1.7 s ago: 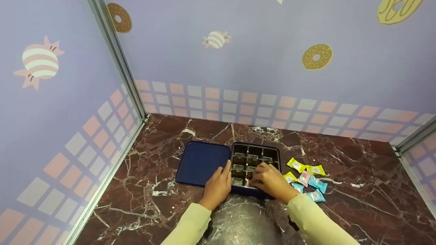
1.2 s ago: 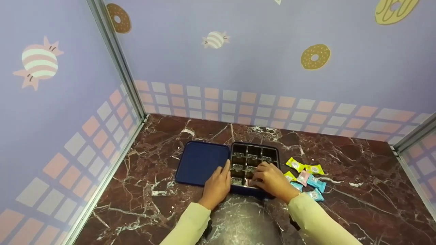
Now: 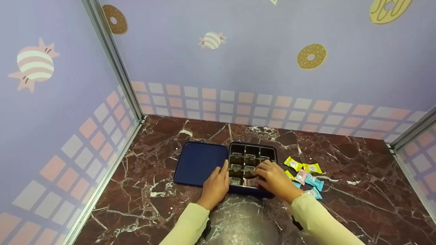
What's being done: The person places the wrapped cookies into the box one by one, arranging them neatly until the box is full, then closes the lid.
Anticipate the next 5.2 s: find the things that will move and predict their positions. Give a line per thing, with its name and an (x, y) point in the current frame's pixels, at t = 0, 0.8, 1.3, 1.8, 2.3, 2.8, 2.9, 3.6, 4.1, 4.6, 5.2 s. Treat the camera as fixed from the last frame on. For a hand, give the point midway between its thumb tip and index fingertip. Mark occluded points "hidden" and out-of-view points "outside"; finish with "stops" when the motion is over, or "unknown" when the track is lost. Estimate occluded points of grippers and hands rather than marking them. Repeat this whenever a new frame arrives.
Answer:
right hand: (251, 175) (260, 175) (265, 175) (270, 175) (273, 174) (275, 173) (276, 173) (281, 173) (285, 174) (287, 174) (293, 174)

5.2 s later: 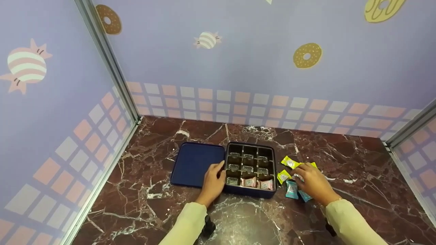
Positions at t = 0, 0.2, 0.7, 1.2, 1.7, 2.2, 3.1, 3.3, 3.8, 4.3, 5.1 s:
pink wrapped cookie: (298, 177) (298, 177) (298, 177) (298, 177) (298, 177) (298, 177) (296, 177) (296, 176) (297, 174) (298, 170) (291, 167)

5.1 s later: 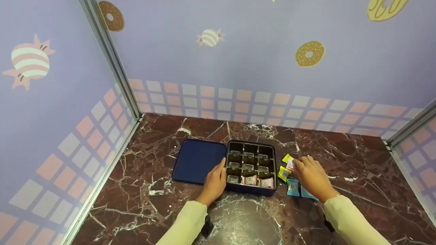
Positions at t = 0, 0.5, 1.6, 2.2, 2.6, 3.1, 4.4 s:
pink wrapped cookie: (292, 165) (284, 164) (275, 165) (269, 165) (267, 165) (262, 165) (249, 168)
right hand: (289, 164) (282, 163) (271, 161) (267, 161) (265, 161) (260, 162) (246, 165)

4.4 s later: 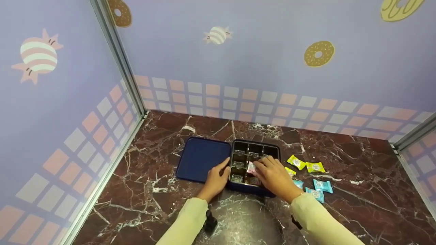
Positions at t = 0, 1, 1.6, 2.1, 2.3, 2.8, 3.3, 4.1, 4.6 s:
pink wrapped cookie: (253, 168) (245, 170) (241, 171) (238, 171) (237, 172) (235, 174) (235, 176) stops
right hand: (250, 165) (242, 167) (241, 170) (238, 172) (237, 173) (235, 173) (234, 174) (239, 173) (239, 175)

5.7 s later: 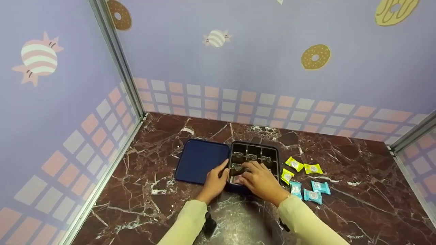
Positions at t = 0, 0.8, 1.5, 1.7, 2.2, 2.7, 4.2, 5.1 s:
right hand: (239, 176) (250, 173) (258, 171) (261, 170) (268, 169) (273, 169) (282, 172) (283, 173)

